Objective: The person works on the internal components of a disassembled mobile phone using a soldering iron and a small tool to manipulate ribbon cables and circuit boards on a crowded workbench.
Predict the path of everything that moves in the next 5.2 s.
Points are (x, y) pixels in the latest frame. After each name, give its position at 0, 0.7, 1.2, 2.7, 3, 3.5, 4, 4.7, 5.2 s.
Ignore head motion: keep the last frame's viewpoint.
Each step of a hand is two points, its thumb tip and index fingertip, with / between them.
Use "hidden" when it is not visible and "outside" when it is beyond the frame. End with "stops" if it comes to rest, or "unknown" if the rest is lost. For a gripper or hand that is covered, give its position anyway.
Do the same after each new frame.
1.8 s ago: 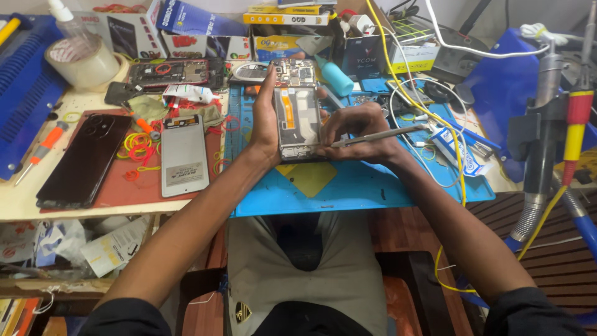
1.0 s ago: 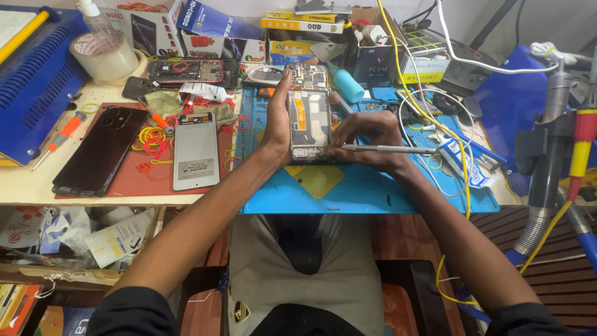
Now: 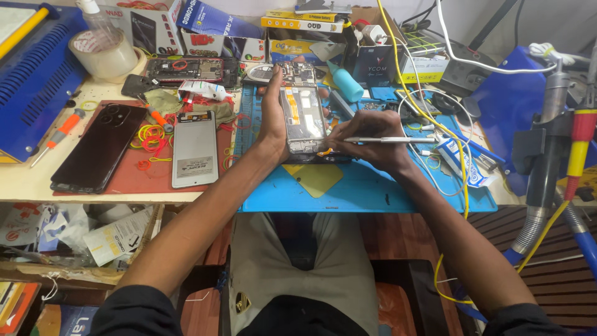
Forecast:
opened phone chassis with orange ribbon cable: (301, 108) (285, 94) (295, 104) (306, 116) (306, 121) (309, 127) (303, 123) (292, 114) (312, 104)
slim silver metal precision tool: (384, 140) (367, 130) (369, 132) (382, 130) (397, 118) (398, 107) (383, 131) (342, 120) hidden
left hand: (274, 67)/(303, 57) (254, 56)/(288, 51) (268, 63)/(299, 55) (307, 109)/(314, 71) (305, 92)/(334, 100) (294, 76)/(331, 82) (284, 77)/(313, 75) (258, 71)/(292, 64) (269, 67)/(297, 50)
right hand: (333, 143)/(344, 139) (323, 136)/(331, 132) (326, 134)/(336, 131) (337, 118)/(338, 108) (356, 109)/(352, 101) (357, 108)/(370, 90) (344, 129)/(336, 122) (346, 131)/(355, 124) (349, 113)/(337, 108)

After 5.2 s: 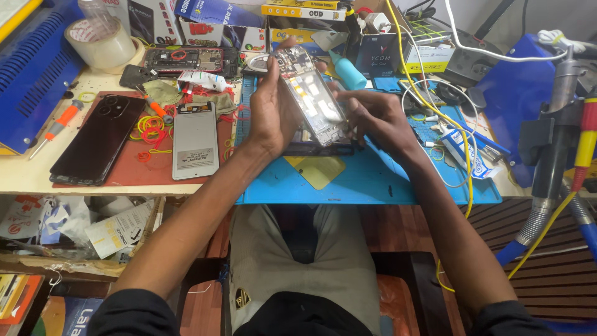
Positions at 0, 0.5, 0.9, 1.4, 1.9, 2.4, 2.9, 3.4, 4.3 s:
opened phone chassis with orange ribbon cable: (312, 96) (310, 143) (311, 148) (305, 128) (306, 131) stops
slim silver metal precision tool: hidden hidden hidden hidden hidden (370, 81) (366, 73) (361, 77) (353, 78)
left hand: (266, 57)/(295, 39) (312, 64)/(351, 100) (331, 133)/(355, 125) (315, 108)/(325, 76) (310, 102)/(330, 83) (303, 83)/(332, 85) (304, 83)/(334, 87) (306, 88)/(333, 88) (303, 77)/(332, 90)
right hand: (349, 105)/(336, 100) (345, 124)/(330, 122) (359, 98)/(349, 99) (342, 131)/(343, 121) (341, 129)/(345, 121) (377, 86)/(369, 94) (370, 85)/(365, 81) (362, 92)/(350, 85) (356, 94)/(346, 87)

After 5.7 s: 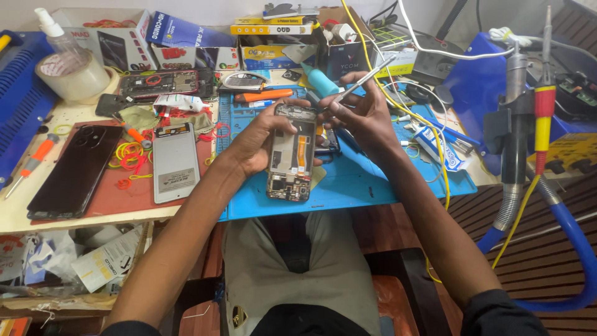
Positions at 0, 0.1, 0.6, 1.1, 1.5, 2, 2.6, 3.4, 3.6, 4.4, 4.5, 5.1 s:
opened phone chassis with orange ribbon cable: (291, 153) (294, 153) (296, 155) (299, 156) (299, 156) (299, 157) (299, 158) (298, 158) (300, 159) (302, 155) (302, 147) (300, 123)
slim silver metal precision tool: (358, 84) (352, 91) (358, 100) (358, 100) (358, 99) (361, 99) (370, 88) hidden hidden hidden hidden hidden
left hand: (291, 131)/(308, 104) (294, 131)/(308, 105) (301, 126)/(311, 106) (299, 119)/(311, 110) (305, 124)/(303, 95) (304, 124)/(304, 109) (304, 120)/(302, 114) (298, 112)/(297, 111) (307, 117)/(304, 113) (290, 99)/(308, 114) (281, 87)/(307, 114) (284, 122)/(279, 101)
right hand: (334, 105)/(343, 84) (330, 106)/(340, 93) (322, 112)/(332, 103) (322, 114)/(331, 106) (321, 116)/(330, 107) (323, 114)/(333, 106) (334, 101)/(342, 88) (325, 114)/(321, 104) (306, 127)/(307, 105) (318, 114)/(322, 111) (321, 110)/(326, 111) (333, 107)/(338, 110)

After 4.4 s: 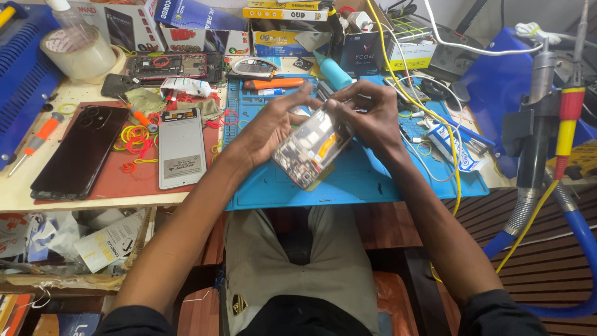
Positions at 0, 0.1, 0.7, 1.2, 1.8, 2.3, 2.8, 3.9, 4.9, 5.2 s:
opened phone chassis with orange ribbon cable: (313, 147) (313, 138) (312, 114) (307, 110) (283, 101) (289, 114) (291, 119) (293, 122) stops
left hand: (305, 88)/(321, 104) (295, 75)/(319, 104) (296, 112)/(291, 89) (297, 101)/(288, 89) (284, 81)/(278, 76) (294, 96)/(303, 85) (305, 112)/(307, 91) (307, 108)/(307, 92) (316, 114)/(314, 98) (317, 115)/(315, 99)
right hand: (332, 105)/(336, 101) (335, 101)/(340, 102) (348, 98)/(352, 102) (347, 97)/(350, 93) (334, 114)/(335, 116) (330, 122)/(331, 121) (335, 123)/(340, 120) (324, 140)/(327, 122) (334, 122)/(346, 124) (324, 128)/(333, 117)

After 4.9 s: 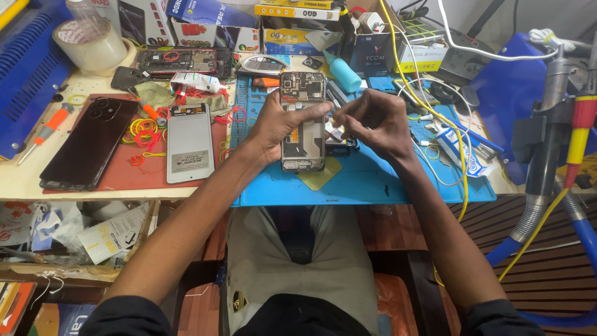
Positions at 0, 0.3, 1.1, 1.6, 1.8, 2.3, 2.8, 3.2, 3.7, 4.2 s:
opened phone chassis with orange ribbon cable: (302, 121) (302, 121) (305, 127) (306, 131) (307, 132) (309, 138) (306, 136) (305, 136) (305, 138) (309, 141)
right hand: (344, 120)/(355, 122) (333, 125)/(343, 114) (342, 114)/(342, 112) (339, 114)/(338, 109) (332, 121)/(335, 113) (334, 120)/(338, 114) (331, 134)/(338, 116) (336, 129)/(334, 123) (345, 113)/(346, 115) (337, 121)/(339, 114)

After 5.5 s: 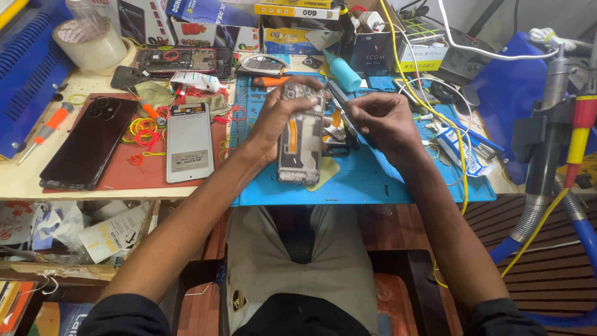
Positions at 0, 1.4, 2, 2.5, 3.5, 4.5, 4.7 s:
opened phone chassis with orange ribbon cable: (301, 133) (293, 130) (293, 130) (294, 132) (305, 146) stops
left hand: (314, 100)/(319, 87) (296, 80)/(294, 76) (296, 80)/(295, 77) (301, 81)/(296, 84) (328, 106)/(327, 103) stops
right hand: (352, 112)/(349, 111) (367, 103)/(360, 97) (356, 127)/(350, 120) (363, 114)/(363, 111) (337, 119)/(335, 115) (335, 116)/(334, 108) (334, 117)/(333, 109)

